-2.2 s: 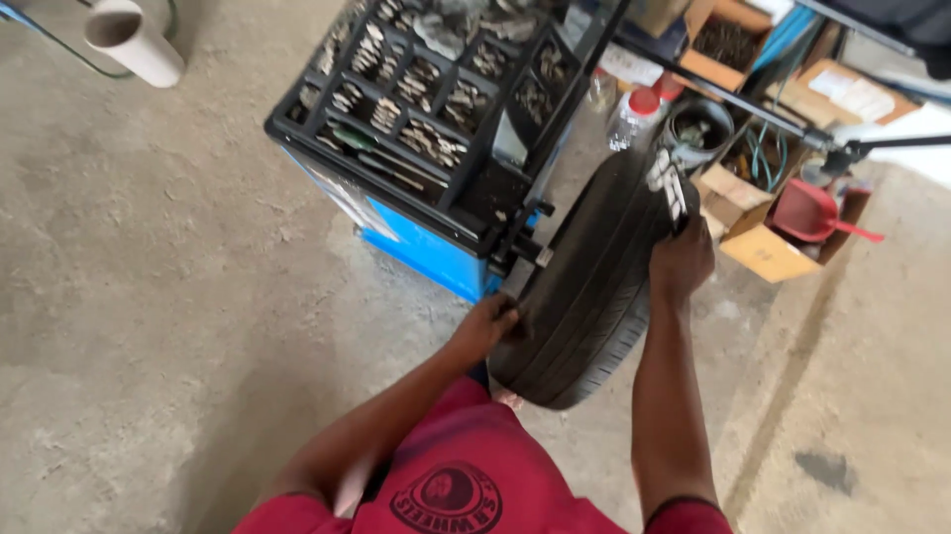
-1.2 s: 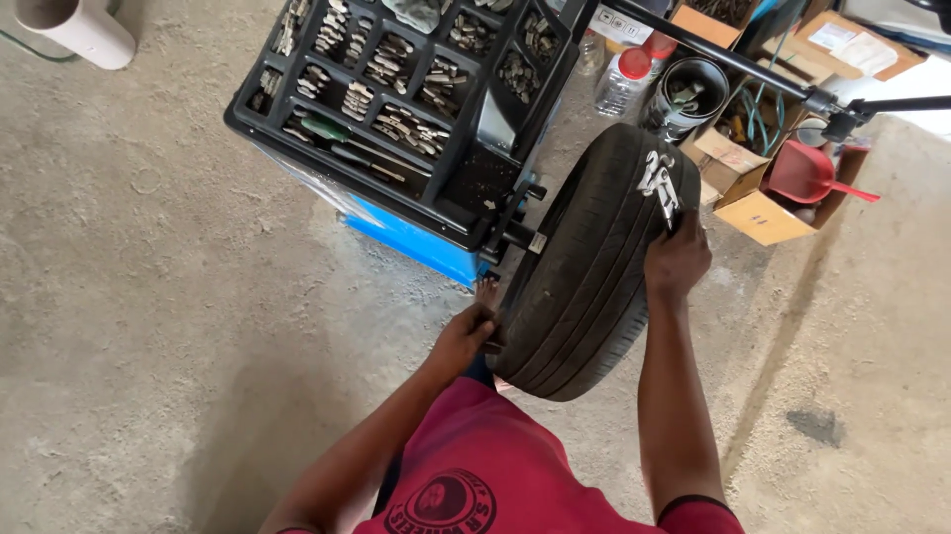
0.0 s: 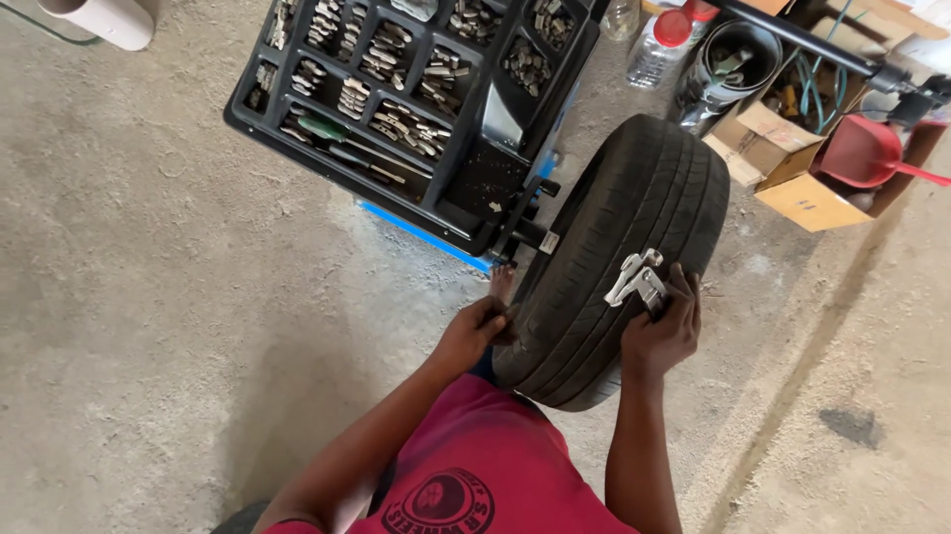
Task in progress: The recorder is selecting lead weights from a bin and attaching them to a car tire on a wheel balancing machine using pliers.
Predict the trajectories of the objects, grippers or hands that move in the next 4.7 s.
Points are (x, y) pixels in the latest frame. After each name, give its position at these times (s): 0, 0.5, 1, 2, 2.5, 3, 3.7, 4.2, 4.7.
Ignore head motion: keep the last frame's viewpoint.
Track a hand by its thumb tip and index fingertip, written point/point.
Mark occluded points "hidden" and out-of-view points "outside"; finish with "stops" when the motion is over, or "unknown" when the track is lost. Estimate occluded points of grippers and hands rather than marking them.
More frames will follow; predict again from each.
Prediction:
car tire on steel rim: (612, 264) (643, 282) stops
black-handled wheel weight pliers: (651, 291) (726, 387) outside (555, 496) (606, 454) (625, 398) (627, 394) (664, 398) (665, 395)
small lead wheel weight: hidden hidden (686, 307) (642, 328) hidden hidden hidden hidden hidden
left hand: (502, 319)/(508, 319) (522, 310)/(526, 304) (686, 291)/(690, 295) (649, 309)/(645, 321) (650, 312)/(647, 315) (660, 313)/(658, 316) (664, 311)/(662, 312) (663, 310)/(661, 311) (668, 304)/(665, 308)
right hand: (660, 283)/(666, 282) (686, 371)/(681, 372) outside (541, 489)/(537, 488) (605, 464)/(598, 462) (642, 439)/(624, 412) (639, 425)/(621, 405) (674, 417)/(661, 411) (671, 417)/(671, 414)

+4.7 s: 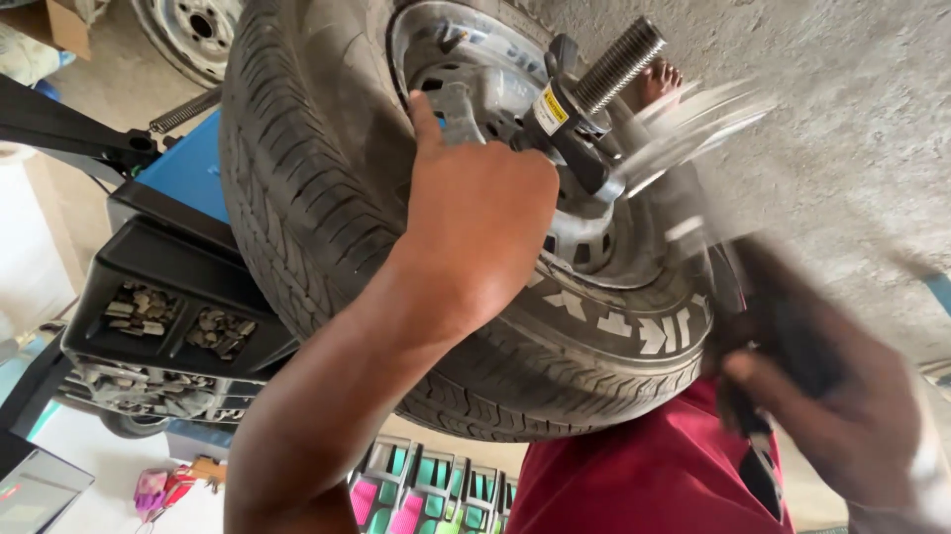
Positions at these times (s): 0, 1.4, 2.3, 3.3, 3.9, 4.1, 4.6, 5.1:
black-handled wheel weight pliers: (710, 245) (611, 295) (804, 257) (602, 311) (682, 245) (705, 244) (636, 254) (622, 256)
small lead wheel weight: hidden hidden (533, 262) hidden (517, 256) (507, 252) hidden hidden
left hand: (501, 197)/(509, 208) (476, 206)/(481, 184) (485, 211)/(490, 203) (479, 245)/(478, 265) (488, 228)/(486, 234) (482, 232)/(485, 231) (489, 206)/(491, 182) (554, 197)/(584, 172)
right hand: (722, 356)/(763, 246) (670, 406)/(655, 296) (708, 386)/(707, 367) (682, 387)/(701, 275) (702, 359)/(726, 240) (711, 358)/(748, 255) (682, 375)/(665, 250) (703, 337)/(668, 260)

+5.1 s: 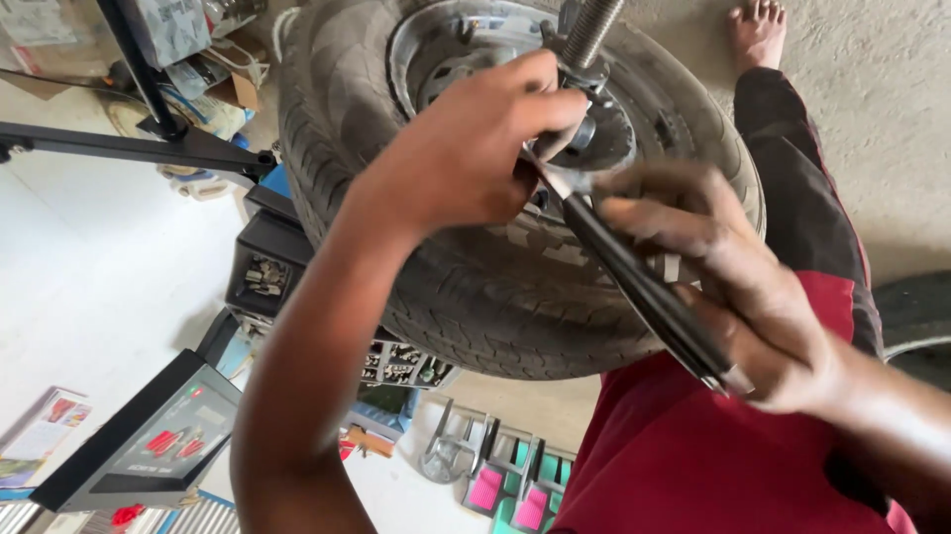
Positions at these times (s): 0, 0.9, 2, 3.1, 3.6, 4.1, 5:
black-handled wheel weight pliers: (580, 215) (526, 142) (511, 155) (571, 84) (673, 303) (680, 203) (512, 250)
small lead wheel weight: hidden hidden hidden hidden hidden (510, 219) (517, 255)
left hand: (536, 164)/(553, 134) (518, 197)/(551, 92) (489, 187)/(522, 145) (568, 154)/(549, 36) (579, 193)/(657, 167) (483, 234)/(476, 217) (483, 253)/(464, 248)
right hand: (639, 294)/(602, 210) (448, 268)/(545, 91) (456, 218)/(608, 14) (621, 68)/(625, 49) (780, 364)/(670, 313) (681, 284)/(638, 232) (528, 281)/(523, 267)

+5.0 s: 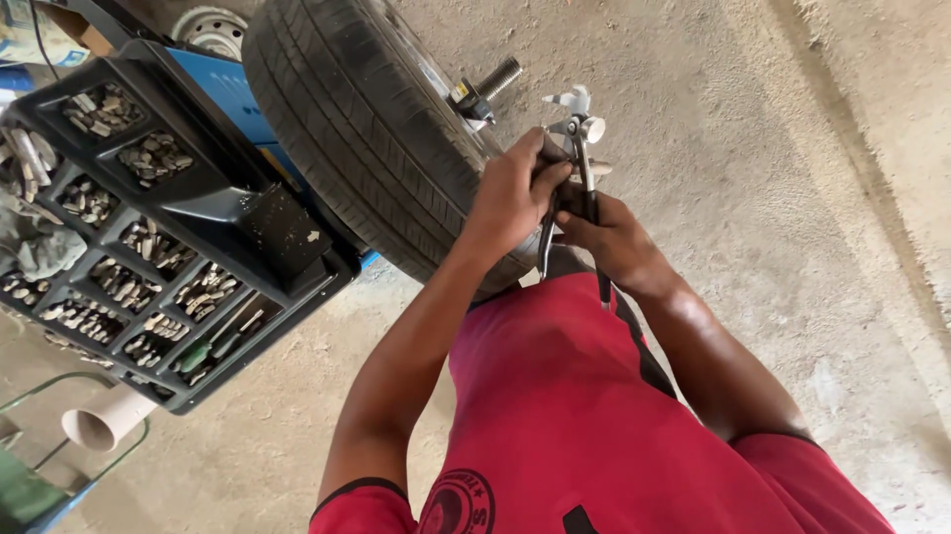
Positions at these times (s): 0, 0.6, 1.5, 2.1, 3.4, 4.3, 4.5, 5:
black-handled wheel weight pliers: (576, 178) (584, 171) (608, 145) (618, 142) (639, 150) (652, 176) (675, 238) (679, 236)
small lead wheel weight: (591, 169) (590, 161) (601, 142) (615, 131) (621, 148) (548, 66) (542, 83) (529, 118)
left hand: (567, 165)/(551, 162) (568, 158)/(553, 157) (605, 266)/(542, 148) (611, 253)/(557, 142) (569, 250)/(547, 174) (539, 50)/(544, 46) (518, 74)/(521, 70) (520, 108)/(521, 105)
right hand: (563, 217)/(552, 218) (560, 204)/(556, 201) (568, 160)/(565, 167) (576, 152)/(576, 149) (601, 162)/(592, 158) (632, 184)/(632, 205) (654, 233)/(652, 253) (664, 230)/(658, 244)

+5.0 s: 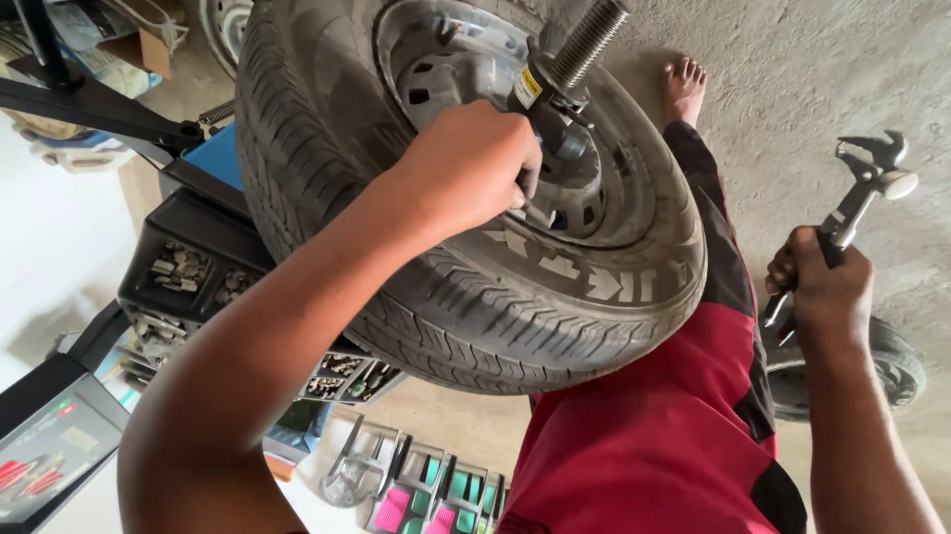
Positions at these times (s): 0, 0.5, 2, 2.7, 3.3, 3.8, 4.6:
black-handled wheel weight pliers: (829, 240) (806, 221) (798, 207) (728, 214) (682, 205) (583, 256) (565, 243)
small lead wheel weight: (535, 217) hidden (509, 228) (507, 231) (499, 228) hidden hidden
left hand: (518, 198)/(517, 196) (499, 176)/(520, 190) (486, 156)/(487, 161) (472, 165)/(477, 161) (468, 170)/(468, 158) (467, 157)/(472, 145) (464, 159)/(470, 156)
right hand: (802, 228)/(788, 251) (787, 257)/(773, 247) (735, 347)/(732, 284) (658, 338)/(697, 238) (644, 338)/(662, 237) (615, 349)/(625, 248) (632, 308)/(671, 204)

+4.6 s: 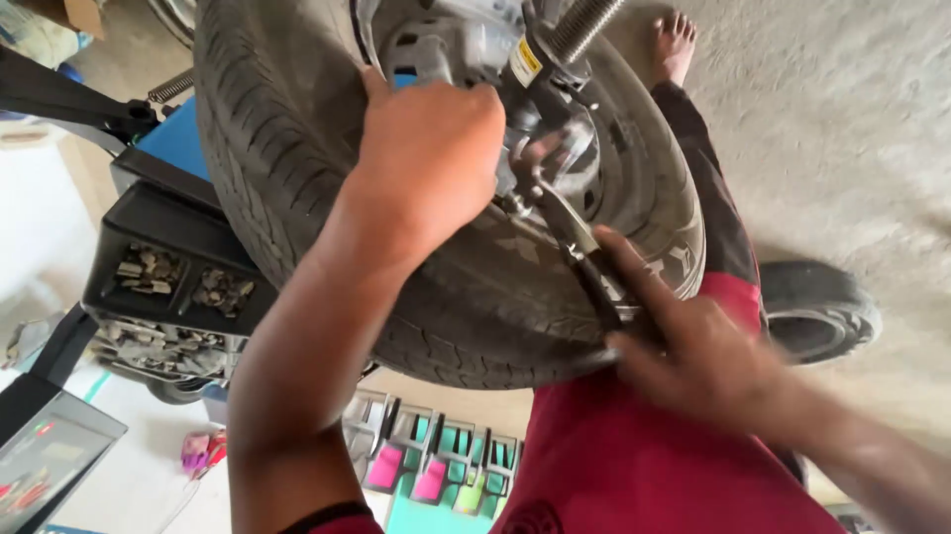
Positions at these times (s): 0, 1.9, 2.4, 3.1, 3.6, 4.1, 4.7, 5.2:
black-handled wheel weight pliers: (582, 249) (579, 293) (521, 243) (471, 199) (571, 179) (554, 202) (409, 253) (370, 288)
left hand: (463, 161)/(470, 156) (605, 303)/(592, 307) unknown

